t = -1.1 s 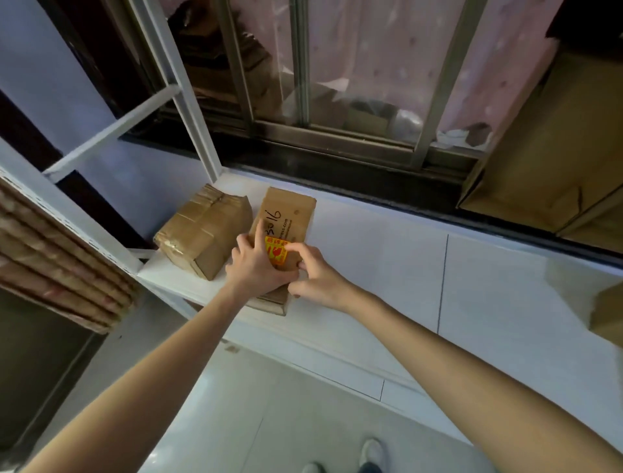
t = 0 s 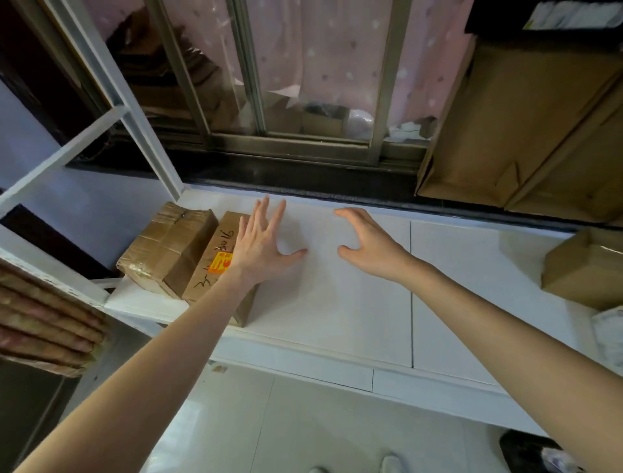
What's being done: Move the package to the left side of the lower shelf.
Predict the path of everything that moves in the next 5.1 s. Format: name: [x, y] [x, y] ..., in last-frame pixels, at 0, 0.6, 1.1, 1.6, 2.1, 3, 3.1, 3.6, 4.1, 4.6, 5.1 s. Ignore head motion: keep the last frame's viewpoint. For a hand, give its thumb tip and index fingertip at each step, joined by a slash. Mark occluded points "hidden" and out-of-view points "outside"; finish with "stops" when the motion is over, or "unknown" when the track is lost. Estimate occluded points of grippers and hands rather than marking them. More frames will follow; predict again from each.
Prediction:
small cardboard box marked 4-3-3001: hidden outside outside outside outside [576, 343] [573, 340] [581, 339] [546, 295] [425, 252] [306, 283]
small cardboard box marked 4-4-4004: hidden outside outside outside outside outside outside outside outside [501, 244] [347, 283]
left hand: [307, 247]/[283, 196] [581, 281]/[569, 209] outside outside outside outside/[560, 316] outside/[559, 315] outside/[559, 308] [596, 295]/[528, 278] [436, 250]/[418, 250] [295, 273]/[298, 275]
right hand: [336, 243]/[335, 208] outside outside outside outside outside outside outside outside [538, 261]/[511, 230] [362, 280]/[352, 273]

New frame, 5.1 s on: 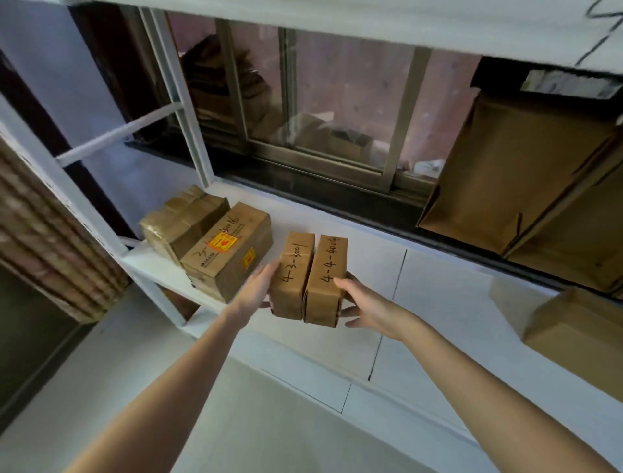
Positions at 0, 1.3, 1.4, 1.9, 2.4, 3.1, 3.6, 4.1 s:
small cardboard box marked 4-3-3001: [293, 274] [256, 263] stops
small cardboard box marked 4-4-4004: [326, 280] [284, 285] stops
larger plain cardboard box: [579, 336] [579, 336] [579, 336] [579, 336] [587, 341] [566, 338] [487, 258] [330, 212]
left hand: [279, 257]/[284, 262] [296, 266]/[294, 240] [324, 263]/[320, 235] [506, 307]/[502, 266] [607, 371]/[579, 318] outside/[588, 276] [532, 256]/[491, 219] [297, 197]/[267, 188]
right hand: [333, 275]/[331, 272] [319, 272]/[330, 262] [349, 264]/[359, 255] [577, 310]/[599, 292] outside outside outside [385, 197]/[403, 177]

